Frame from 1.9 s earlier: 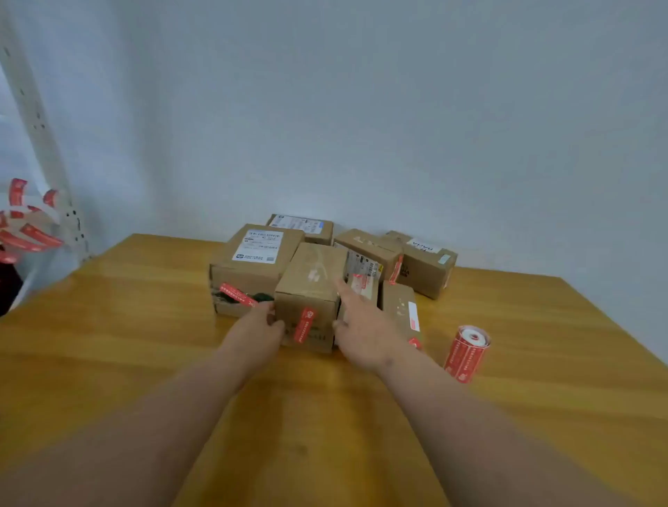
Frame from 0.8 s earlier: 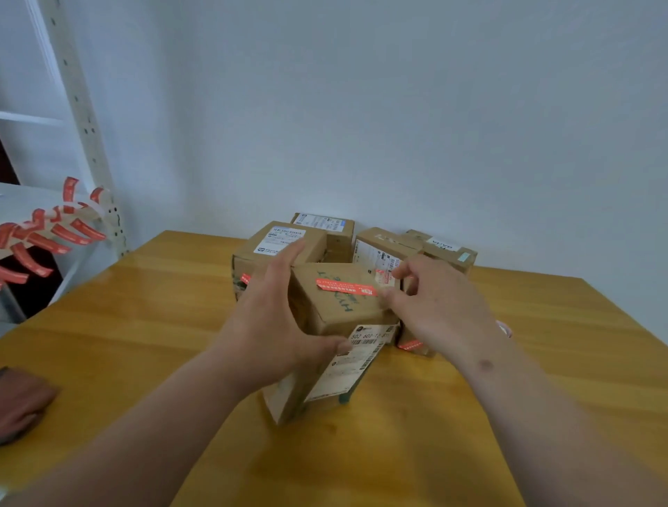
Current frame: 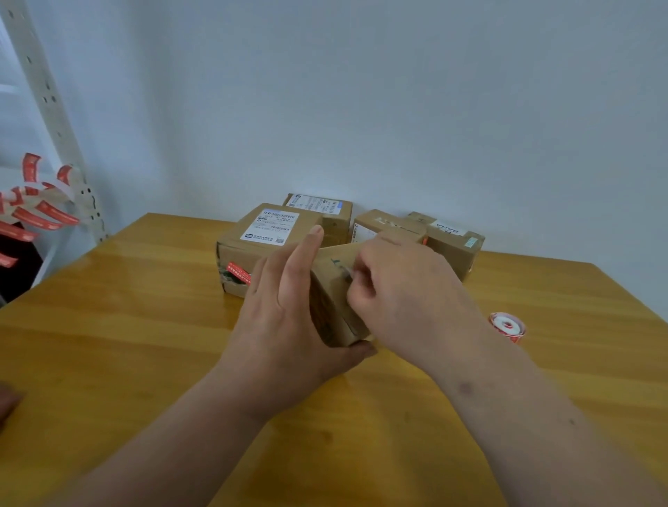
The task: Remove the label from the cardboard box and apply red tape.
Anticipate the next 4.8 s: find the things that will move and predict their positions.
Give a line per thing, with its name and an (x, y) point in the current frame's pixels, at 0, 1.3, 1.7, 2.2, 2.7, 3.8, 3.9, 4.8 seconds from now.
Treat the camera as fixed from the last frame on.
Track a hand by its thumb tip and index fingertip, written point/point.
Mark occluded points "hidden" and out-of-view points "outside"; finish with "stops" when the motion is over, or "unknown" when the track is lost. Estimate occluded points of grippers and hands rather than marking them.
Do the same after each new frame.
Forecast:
brown HYNAUT cardboard box: (336, 303) (358, 315) (353, 315) (336, 328) (332, 352) (340, 374) (340, 374) (353, 376)
red sticker strip: hidden (411, 255) (417, 253) (420, 261) (392, 253) (353, 306) (355, 302) (355, 334)
left hand: (374, 347)/(317, 228) (374, 359)/(316, 235) (366, 351)/(307, 232) (333, 261)/(291, 271) (295, 277)/(270, 301) (342, 289)/(350, 304) (340, 286)/(346, 299) (342, 318)/(338, 295)
right hand: (350, 261)/(359, 274) (431, 238)/(413, 242) (437, 245)/(419, 237) (437, 262)/(421, 250) (413, 255)/(395, 242) (359, 317)/(350, 299) (373, 296)/(374, 283) (381, 325)/(386, 315)

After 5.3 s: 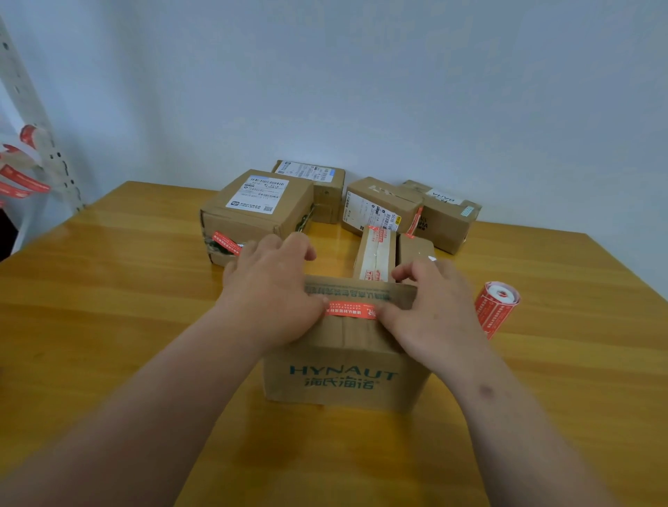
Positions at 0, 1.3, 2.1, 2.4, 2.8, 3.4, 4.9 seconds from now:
brown HYNAUT cardboard box: (344, 347) (340, 348) (360, 330) (367, 306) (371, 303) (382, 304) (360, 296)
red sticker strip: (348, 309) (341, 314) (377, 282) (383, 271) (391, 274) (401, 279) (437, 241)
left hand: (331, 299)/(318, 255) (346, 364)/(326, 257) (365, 365)/(331, 208) (384, 356)/(331, 188) (408, 358)/(354, 184) (415, 368)/(368, 189) (365, 350)/(343, 182)
right hand: (373, 297)/(385, 272) (404, 391)/(395, 274) (378, 368)/(389, 224) (397, 265)/(387, 258) (387, 263)/(386, 290) (398, 258)/(385, 249) (448, 192)/(441, 207)

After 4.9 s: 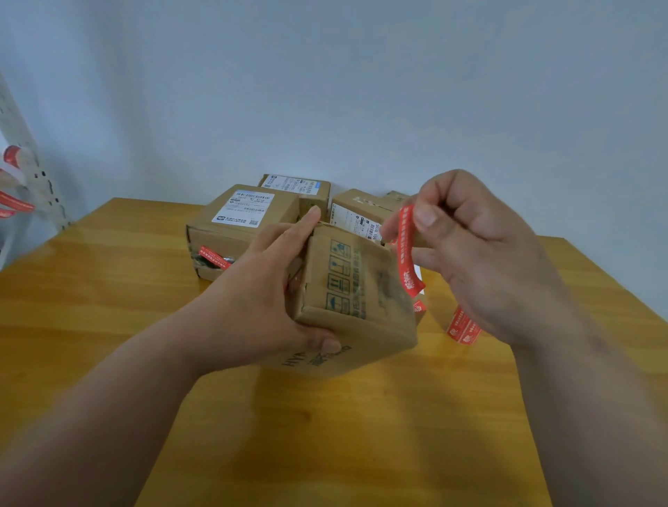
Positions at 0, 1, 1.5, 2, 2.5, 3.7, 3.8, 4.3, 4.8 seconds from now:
brown HYNAUT cardboard box: (339, 305) (325, 350) (319, 357) (319, 357) (319, 357) (323, 354) stops
red sticker strip: (407, 251) (386, 273) (343, 274) (324, 292) (321, 316) (331, 323) (329, 321) (323, 320) (333, 320)
left hand: (344, 357)/(320, 197) (272, 439)/(265, 323) (352, 303)/(323, 317) (306, 288)/(302, 311) (307, 298)/(287, 314) (337, 311)/(295, 288) (324, 311)/(295, 285) (298, 316)/(297, 286) (316, 310)/(300, 285)
right hand: (415, 205)/(409, 219) (396, 256)/(388, 247) (375, 253)/(374, 255) (359, 270)/(366, 289) (349, 303)/(359, 315) (336, 299)/(373, 279) (347, 302)/(375, 280) (351, 307)/(370, 281) (334, 307)/(366, 285)

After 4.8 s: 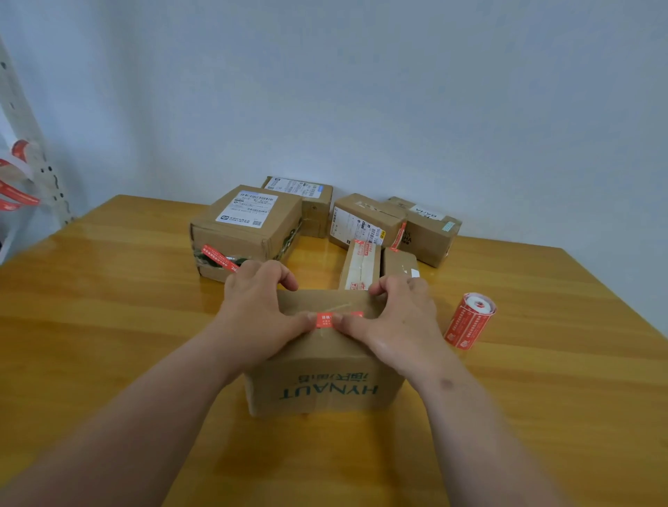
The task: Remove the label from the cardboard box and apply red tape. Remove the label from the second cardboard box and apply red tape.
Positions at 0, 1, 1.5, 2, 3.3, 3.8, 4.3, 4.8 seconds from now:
brown HYNAUT cardboard box: (326, 353) (277, 366) (147, 321) (124, 252) (154, 240) stops
red sticker strip: (334, 319) (290, 333) (196, 273) (121, 224) (156, 210) stops
cardboard box with green-patterned tape: (246, 231) (246, 231) (246, 231) (240, 233) (279, 279) (284, 288) (287, 293) (282, 296)
red sticker strip: (221, 259) (221, 259) (221, 259) (229, 260) (294, 313) (292, 332) (300, 334) hidden
left hand: (316, 311)/(301, 285) (273, 315)/(286, 276) (212, 294)/(190, 273) (128, 277)/(133, 222) (258, 277)/(255, 253) (261, 295)/(258, 281) (261, 293)/(276, 276) (282, 304)/(288, 284)
right hand: (335, 308)/(366, 288) (320, 410)/(325, 297) (218, 309)/(220, 265) (234, 259)/(255, 219) (315, 261)/(316, 246) (319, 289)/(320, 268) (297, 350)/(304, 359) (300, 333)/(304, 349)

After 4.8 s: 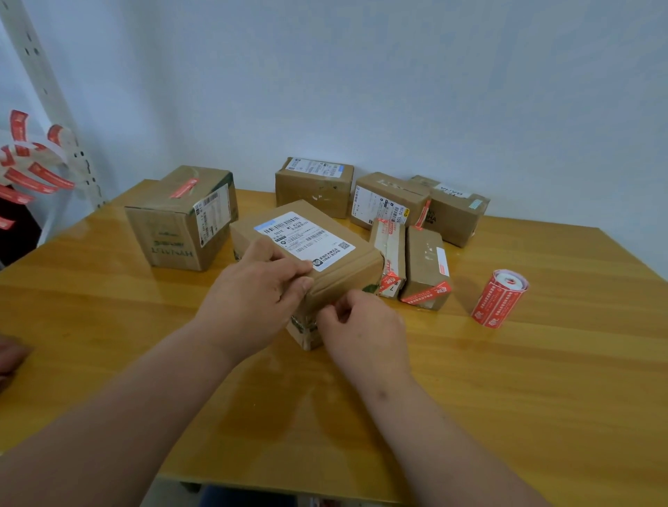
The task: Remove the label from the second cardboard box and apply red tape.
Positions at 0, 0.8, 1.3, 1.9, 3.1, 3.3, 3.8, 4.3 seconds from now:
cardboard box with green-patterned tape: (308, 268) (309, 269) (308, 270) (309, 273) (342, 321) (349, 324) stops
red sticker strip: hidden hidden (357, 318) (423, 267) (424, 227) (425, 215) (382, 257) (369, 236)
left hand: (309, 276)/(314, 257) (308, 276)/(312, 256) (309, 275)/(313, 256) (298, 271)/(323, 255) (299, 248)/(279, 239) (311, 242)/(285, 217) (386, 258)/(375, 232) (349, 227)/(344, 219)
right hand: (326, 305)/(330, 321) (339, 314)/(343, 330) (362, 326)/(365, 337) (426, 274)/(425, 274) (432, 239)/(432, 243) (433, 220)/(444, 234) (378, 232)/(378, 253) (376, 213)/(388, 226)

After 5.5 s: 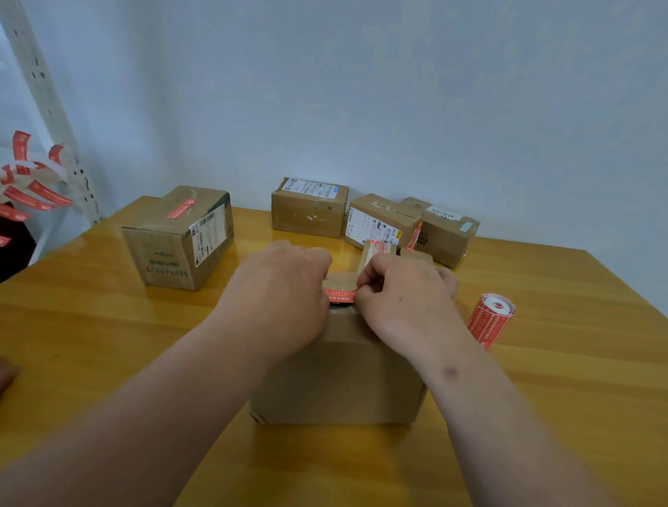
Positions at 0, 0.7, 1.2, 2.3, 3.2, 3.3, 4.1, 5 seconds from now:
cardboard box with green-patterned tape: (337, 353) (337, 353) (337, 354) (336, 356) (320, 305) (317, 308) (325, 321) (321, 280)
red sticker strip: (340, 296) (343, 303) (342, 306) (337, 305) (319, 329) (316, 339) hidden hidden
left hand: (326, 271)/(325, 274) (322, 275)/(307, 274) (340, 297)/(304, 266) (320, 292)/(293, 262) (226, 223)/(230, 234) (238, 242)/(242, 252) (257, 279)/(255, 291) (244, 305)/(242, 278)
right hand: (365, 278)/(357, 282) (368, 274)/(368, 276) (347, 302)/(369, 272) (354, 289)/(381, 257) (405, 245)/(399, 251) (393, 254)/(397, 241) (403, 281)/(406, 299) (356, 270)/(371, 244)

